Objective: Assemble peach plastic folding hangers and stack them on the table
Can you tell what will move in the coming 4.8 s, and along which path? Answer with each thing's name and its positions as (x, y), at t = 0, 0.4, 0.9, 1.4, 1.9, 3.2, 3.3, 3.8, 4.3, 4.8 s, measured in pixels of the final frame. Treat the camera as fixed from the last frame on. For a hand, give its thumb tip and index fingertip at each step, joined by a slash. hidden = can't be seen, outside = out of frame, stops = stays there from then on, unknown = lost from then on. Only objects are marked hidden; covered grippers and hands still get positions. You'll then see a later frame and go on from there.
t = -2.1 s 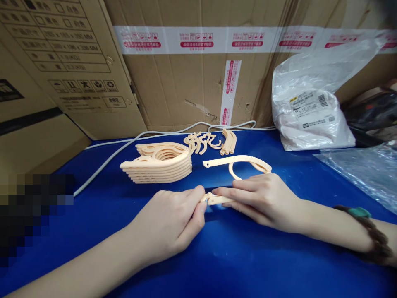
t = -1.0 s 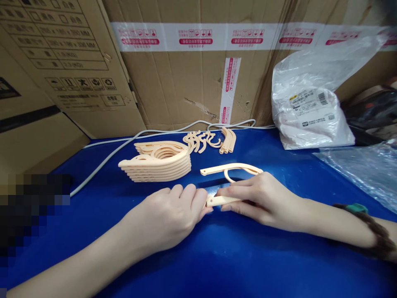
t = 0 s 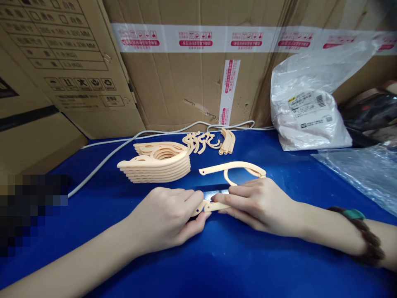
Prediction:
peach folding hanger body with hook: (243, 176) (241, 176) (241, 177) (242, 176) (240, 177) (234, 185) (234, 186) (237, 193) stops
small curved peach hanger extension: (198, 209) (197, 210) (197, 210) (197, 213) (197, 212) (194, 210) (194, 213) (180, 205) (187, 195) (202, 191)
left hand: (206, 209)/(193, 215) (205, 209)/(192, 216) (206, 208)/(192, 217) (203, 209)/(193, 219) (204, 209)/(192, 219) (204, 209)/(192, 212) (205, 214)/(194, 214) (223, 250)/(214, 220) (226, 250)/(216, 208) (215, 227)/(218, 221)
right hand: (226, 209)/(213, 201) (224, 208)/(212, 202) (225, 208)/(212, 202) (225, 209)/(212, 201) (224, 209)/(213, 202) (225, 175)/(229, 185) (225, 176)/(228, 185) (227, 178)/(227, 183) (232, 177)/(224, 181) (230, 177)/(225, 180)

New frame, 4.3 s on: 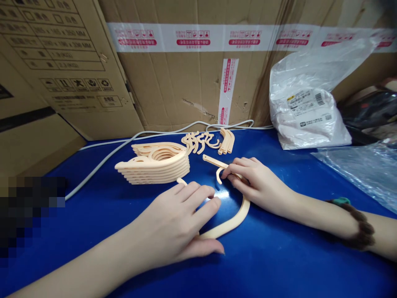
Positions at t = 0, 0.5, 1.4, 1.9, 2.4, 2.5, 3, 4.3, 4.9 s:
peach folding hanger body with hook: (237, 192) (238, 191) (235, 185) (235, 185) (234, 184) (234, 185) (228, 202) (207, 205) (203, 201)
small curved peach hanger extension: (185, 196) (201, 192) (214, 191) (217, 203) (219, 204) (222, 205) (215, 186) (212, 185) (208, 184)
left hand: (226, 252)/(215, 209) (215, 229)/(217, 223) (209, 220)/(226, 221) (208, 215)/(223, 203) (213, 214)/(222, 205) (212, 214)/(223, 207) (211, 207)/(213, 207) (204, 205)/(213, 199) (200, 196)/(202, 192)
right hand: (231, 177)/(223, 181) (229, 177)/(224, 180) (228, 175)/(222, 176) (227, 177)/(222, 177) (228, 179)/(222, 178) (228, 179)/(221, 178) (227, 188)/(237, 200) (225, 213)/(222, 208) (225, 202)/(231, 206)

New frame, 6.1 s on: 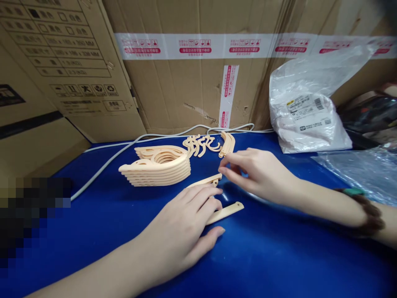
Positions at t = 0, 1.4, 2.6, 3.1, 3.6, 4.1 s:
small curved peach hanger extension: (188, 144) (186, 145) (245, 166) (248, 176) (246, 187) (247, 187)
left hand: (220, 226)/(221, 215) (223, 226)/(226, 217) (226, 217)/(219, 220) (225, 210)/(221, 211) (225, 211)/(218, 213) (224, 206)/(217, 210)
right hand: (222, 169)/(223, 171) (184, 144)/(183, 135) (242, 169)/(231, 172) (247, 180)/(253, 194) (245, 188)/(249, 202) (246, 189)/(239, 200)

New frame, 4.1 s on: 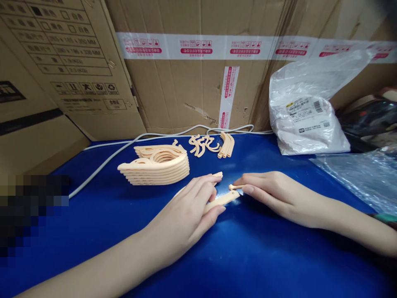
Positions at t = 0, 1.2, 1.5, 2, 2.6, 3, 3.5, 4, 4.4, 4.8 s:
small curved peach hanger extension: (244, 187) (247, 192) (248, 197) (247, 200) (246, 203) (246, 203) (246, 204) (250, 207) stops
left hand: (221, 206)/(215, 210) (222, 209)/(221, 212) (221, 211)/(221, 214) (222, 213)/(221, 215) (222, 213)/(223, 215) (222, 213)/(221, 214) (222, 213)/(222, 214) stops
right hand: (243, 189)/(237, 200) (236, 200)/(251, 215) (235, 204)/(240, 216) (239, 206)/(241, 213) (241, 207)/(250, 212) (239, 205)/(253, 215) (240, 207)/(252, 214) (241, 209)/(252, 213) (240, 209)/(256, 216) (240, 209)/(258, 216)

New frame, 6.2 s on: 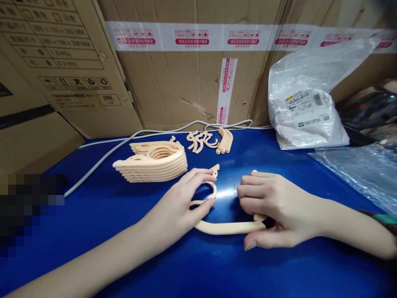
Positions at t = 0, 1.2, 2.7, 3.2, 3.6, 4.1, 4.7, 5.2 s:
peach folding hanger body with hook: (205, 209) (200, 216) (208, 204) (213, 201) (216, 201) (231, 200) (227, 203) (226, 204)
small curved peach hanger extension: (210, 176) (206, 176) (210, 178) (212, 180) (214, 181) (219, 182) (209, 193) (211, 192)
small curved peach hanger extension: (258, 199) (230, 222) (215, 207) (223, 203) (226, 202) (218, 202) (215, 210) (214, 210)
left hand: (214, 199)/(220, 185) (214, 197)/(217, 187) (198, 188)/(217, 184) (197, 189)/(215, 183) (200, 188)/(214, 183) (218, 212)/(219, 176) (230, 238)/(215, 173) (228, 233)/(221, 175)
right hand: (241, 248)/(259, 222) (239, 279)/(234, 240) (245, 212)/(221, 212) (248, 192)/(229, 191) (246, 191)/(227, 184) (231, 224)/(221, 186) (243, 222)/(216, 191) (240, 235)/(218, 189)

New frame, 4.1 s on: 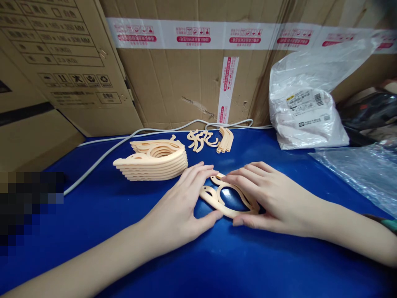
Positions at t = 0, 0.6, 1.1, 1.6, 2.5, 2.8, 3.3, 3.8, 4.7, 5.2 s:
peach folding hanger body with hook: (232, 199) (228, 202) (227, 202) (216, 191) (155, 148) stops
small curved peach hanger extension: (220, 181) (210, 192) (212, 191) (191, 181) (141, 142) stops
small curved peach hanger extension: (219, 200) (216, 209) (215, 209) (198, 201) (144, 153) (145, 152) (144, 153) (143, 153) (144, 152) (145, 150)
left hand: (219, 210)/(220, 175) (231, 237)/(216, 171) (229, 232)/(223, 174) (208, 217)/(217, 161) (151, 159)/(159, 124) (154, 158)/(160, 124) (154, 158)/(160, 125) (157, 156)/(160, 125) (158, 156)/(160, 126) (166, 145)/(169, 116)
right hand: (232, 222)/(222, 184) (244, 221)/(217, 190) (242, 234)/(219, 188) (245, 179)/(233, 163) (238, 201)/(225, 181) stops

